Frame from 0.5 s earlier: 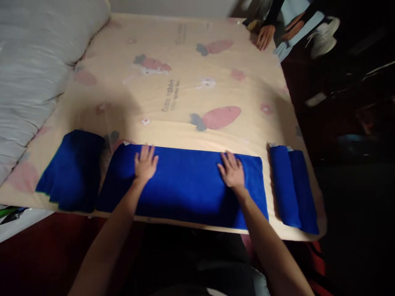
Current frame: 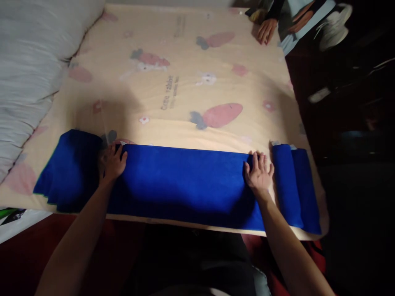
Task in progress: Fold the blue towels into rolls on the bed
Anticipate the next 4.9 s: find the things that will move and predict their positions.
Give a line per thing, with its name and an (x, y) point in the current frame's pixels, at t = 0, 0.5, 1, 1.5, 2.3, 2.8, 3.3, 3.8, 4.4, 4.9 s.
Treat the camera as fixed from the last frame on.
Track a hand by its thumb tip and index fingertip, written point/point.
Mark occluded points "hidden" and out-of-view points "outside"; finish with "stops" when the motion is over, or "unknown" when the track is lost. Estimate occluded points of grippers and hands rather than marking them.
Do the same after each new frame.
left hand: (126, 153)/(122, 145) (122, 153)/(117, 144) (180, 161)/(180, 149) (179, 171)/(180, 157) (181, 196)/(184, 182) (115, 199)/(106, 185) (129, 204)/(125, 187) (117, 206)/(113, 190) (135, 194)/(132, 180) (172, 169)/(174, 157)
right hand: (244, 164)/(252, 152) (232, 170)/(236, 159) (201, 164)/(203, 152) (202, 174)/(206, 160) (192, 198)/(194, 185) (249, 217)/(256, 205) (241, 220)/(247, 208) (251, 223)/(259, 213) (241, 201)/(245, 187) (197, 173)/(197, 160)

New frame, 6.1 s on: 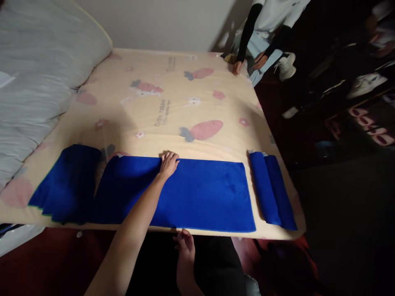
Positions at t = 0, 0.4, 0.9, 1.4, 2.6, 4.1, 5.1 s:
blue towel: (176, 192) (173, 193) (199, 209) (194, 280) (181, 186) (182, 191) (183, 194)
left hand: (178, 161)/(180, 159) (177, 157)/(176, 159) (114, 172)/(109, 162) (54, 232)/(49, 207) (145, 219)/(147, 222) (144, 226)/(144, 230) (179, 223)/(181, 205)
right hand: (178, 234)/(180, 231) (173, 228)/(175, 239) (311, 220)/(314, 208) (339, 231)/(331, 202) (215, 225)/(216, 221) (217, 225)/(216, 223) (208, 157)/(209, 161)

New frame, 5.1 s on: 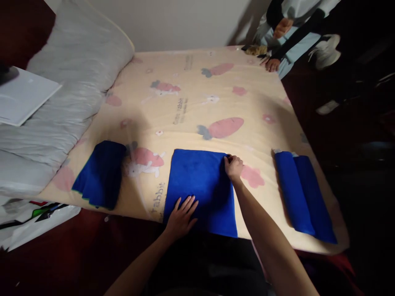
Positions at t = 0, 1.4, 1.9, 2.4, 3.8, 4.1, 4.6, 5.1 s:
left hand: (196, 218)/(198, 202) (189, 163)/(188, 152) (196, 182)/(197, 169) (193, 204)/(196, 190) (174, 226)/(180, 213) (192, 228)/(198, 215) (162, 221)/(170, 217) (165, 208)/(163, 212)
right hand: (227, 155)/(228, 159) (205, 165)/(207, 154) (204, 182)/(204, 170) (204, 201)/(204, 188) (225, 234)/(222, 222) (211, 232)/(203, 221) (236, 236)/(226, 226) (235, 223)/(235, 221)

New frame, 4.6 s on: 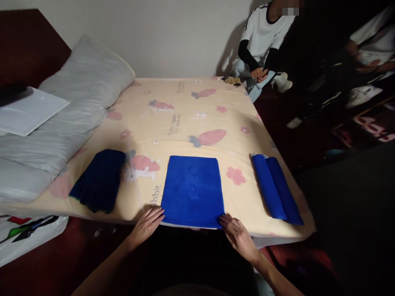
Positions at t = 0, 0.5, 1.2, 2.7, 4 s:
left hand: (158, 220)/(166, 216) (162, 209)/(160, 213) (162, 209)/(161, 212) (162, 216)/(171, 211) (178, 206)/(182, 203)
right hand: (226, 229)/(217, 221) (224, 217)/(224, 217) (176, 228)/(171, 213) (226, 224)/(219, 216) (208, 210)/(205, 207)

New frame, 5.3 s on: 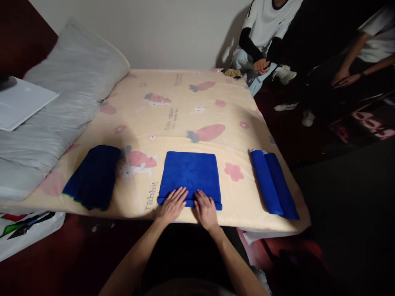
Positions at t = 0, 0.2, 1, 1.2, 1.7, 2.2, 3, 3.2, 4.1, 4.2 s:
left hand: (182, 203)/(187, 192) (157, 196)/(159, 183) (166, 204)/(173, 200) (165, 210)/(172, 210) (182, 204)/(188, 200) (176, 204)/(180, 197) (174, 213)/(182, 205) (174, 205)/(180, 199) (163, 197)/(166, 190) (169, 199)/(174, 192)
right hand: (199, 203)/(196, 194) (226, 204)/(225, 192) (217, 208)/(211, 205) (218, 213)/(214, 211) (196, 207)/(190, 201) (204, 207)/(198, 196) (212, 216)/(203, 203) (211, 209)/(204, 200) (220, 201)/(216, 192) (212, 203)/(207, 195)

